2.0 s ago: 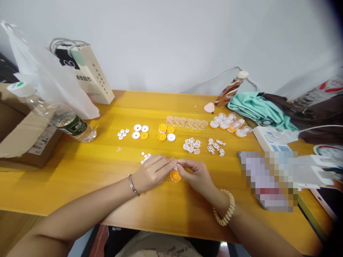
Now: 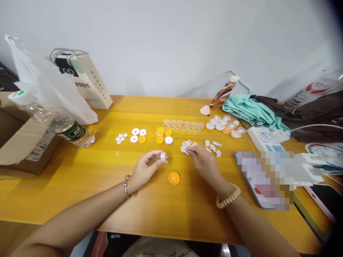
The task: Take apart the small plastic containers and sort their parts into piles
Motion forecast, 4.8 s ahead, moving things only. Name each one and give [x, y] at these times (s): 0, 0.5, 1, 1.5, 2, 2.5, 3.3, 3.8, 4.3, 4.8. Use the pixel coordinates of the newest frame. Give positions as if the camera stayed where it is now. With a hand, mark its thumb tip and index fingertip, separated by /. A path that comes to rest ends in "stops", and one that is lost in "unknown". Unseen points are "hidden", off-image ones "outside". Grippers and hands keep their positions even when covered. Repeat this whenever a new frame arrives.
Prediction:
white openwork plastic piece: [163, 156] [165, 158] [169, 162] [168, 163] [171, 168] [174, 166] [171, 165] [176, 173] stops
small white plastic core: [163, 157] [165, 159] [168, 163] [168, 164] [170, 168] [170, 167] [168, 161] [172, 169] stops
left hand: [162, 159]/[163, 154] [165, 164]/[166, 157] [167, 165]/[172, 160] [170, 169]/[170, 163] [166, 171]/[172, 163] [168, 171]/[173, 163] [168, 166]/[170, 161] [173, 175]/[174, 171] stops
right hand: [189, 153]/[184, 152] [187, 150]/[187, 147] [171, 169]/[169, 168] [172, 168]/[171, 167] [173, 167]/[170, 167] [175, 164]/[173, 166] [176, 170]/[173, 170] [180, 175]/[178, 178] [180, 174]/[178, 178] [176, 174]/[175, 176]

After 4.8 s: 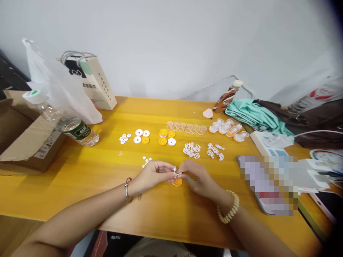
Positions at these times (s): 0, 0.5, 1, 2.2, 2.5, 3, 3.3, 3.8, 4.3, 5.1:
orange plastic disc: [177, 181] [177, 181] [177, 181] [177, 181] [177, 181] [177, 181] [177, 180] [174, 176] [162, 142] [163, 140]
white openwork plastic piece: [178, 173] [193, 151] [193, 150] hidden hidden hidden hidden hidden hidden hidden
small white plastic core: [175, 169] [173, 170] [173, 168] [216, 147] hidden hidden hidden hidden hidden hidden
left hand: [177, 176]/[177, 172] [173, 175]/[174, 169] [174, 175]/[175, 167] [170, 172]/[174, 163] [171, 174]/[176, 167] [175, 183]/[180, 172] [178, 188]/[179, 174] [173, 181]/[174, 170] [160, 146]/[161, 139] [173, 170]/[177, 165]
right hand: [180, 175]/[179, 177] [194, 151]/[192, 151] [191, 148]/[189, 144] [217, 146]/[216, 146] [218, 143]/[216, 140] [210, 147]/[208, 143] [180, 187]/[181, 171] [175, 182]/[176, 175] stops

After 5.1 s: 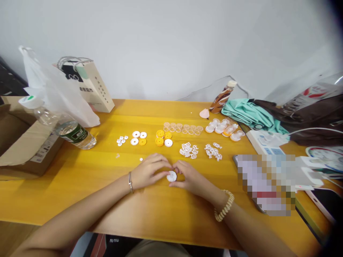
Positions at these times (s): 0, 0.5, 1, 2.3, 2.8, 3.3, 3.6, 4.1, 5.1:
small white cap: hidden hidden hidden hidden hidden hidden [167, 172] [141, 160] hidden
left hand: [168, 171]/[172, 166] [169, 177]/[171, 174] [169, 178]/[169, 177] [168, 176]/[172, 174] [171, 178]/[173, 179] [171, 179]/[171, 178] [166, 171]/[167, 171] [141, 159]/[140, 160] [167, 177]/[173, 177]
right hand: [170, 185]/[172, 173] [171, 183]/[173, 175] [171, 182]/[173, 177] [173, 179]/[173, 175] [172, 180]/[175, 175] [171, 181]/[175, 177] [172, 181]/[172, 175] [172, 181]/[172, 175] [173, 179]/[173, 172]

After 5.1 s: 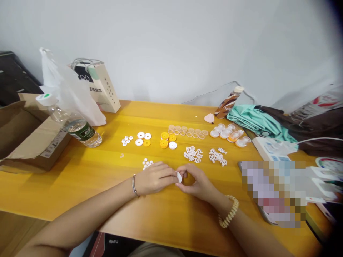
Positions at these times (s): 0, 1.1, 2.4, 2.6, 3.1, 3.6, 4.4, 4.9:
white plastic disc: [178, 177] [139, 142] stops
small white round button: hidden [173, 179] hidden hidden [122, 139] hidden hidden hidden
clear hinged plastic lid: [244, 141] [244, 141] [239, 141] [237, 139] [205, 143] [176, 166] [175, 178] [177, 178]
round white container base: [241, 143] [241, 143] [237, 142] [236, 140] [201, 146] [174, 171] [172, 181] [173, 181]
left hand: [172, 180]/[177, 180] [137, 141]/[137, 144] [170, 185]/[176, 186] [159, 164]/[163, 165] [119, 137]/[119, 138] [125, 131]/[126, 130] [175, 185]/[169, 179] [179, 188]/[173, 182]
right hand: [177, 182]/[177, 175] [182, 170]/[180, 169] [236, 142]/[242, 136] [235, 140]/[240, 136] [204, 146]/[207, 137] [176, 170]/[176, 158] [171, 178]/[177, 178] [176, 182]/[177, 169]

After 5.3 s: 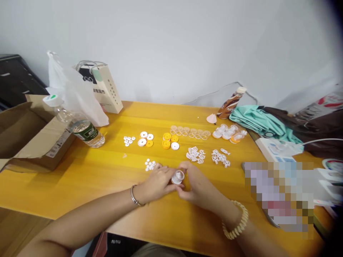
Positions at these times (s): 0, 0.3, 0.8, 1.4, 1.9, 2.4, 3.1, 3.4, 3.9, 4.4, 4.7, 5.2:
clear hinged plastic lid: [179, 175] [179, 175] [182, 178] [181, 178] [191, 168] [183, 172] [171, 129] stops
left hand: [181, 185]/[176, 179] [179, 184]/[177, 177] [179, 184]/[177, 177] [179, 184]/[176, 178] [183, 192]/[182, 167] [180, 185]/[186, 164] [167, 129]/[167, 127] [169, 127]/[168, 124] [170, 126]/[169, 124] [168, 132]/[167, 131] [167, 135]/[168, 135] [161, 130]/[169, 127]
right hand: [178, 183]/[178, 173] [178, 182]/[178, 172] [176, 180]/[179, 169] [180, 181]/[178, 176] [188, 171]/[190, 163] [179, 176]/[183, 172] [179, 191]/[181, 171] [180, 189]/[180, 176] [179, 186]/[180, 177] stops

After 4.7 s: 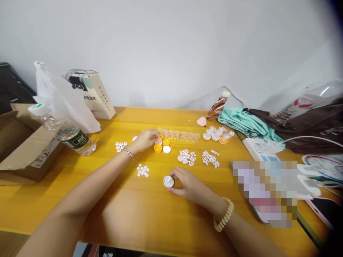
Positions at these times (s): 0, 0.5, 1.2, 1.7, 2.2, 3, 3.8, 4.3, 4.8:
white plastic inner assembly: [168, 181] [169, 180] [168, 178] [170, 178] [164, 170] [167, 175] [168, 168] [169, 172] [170, 174]
left hand: [159, 139]/[160, 139] [153, 134]/[160, 131] [169, 168]/[173, 163] [166, 181]/[173, 178] [164, 174]/[168, 170] [171, 182]/[168, 173] [169, 174]/[169, 167] [168, 177]/[171, 170] [168, 176]/[171, 172]
right hand: [170, 188]/[172, 181] [171, 188]/[171, 181] [171, 183]/[172, 180] [168, 184]/[169, 182] [167, 181]/[167, 179] [171, 177]/[168, 181] [171, 175]/[168, 175] stops

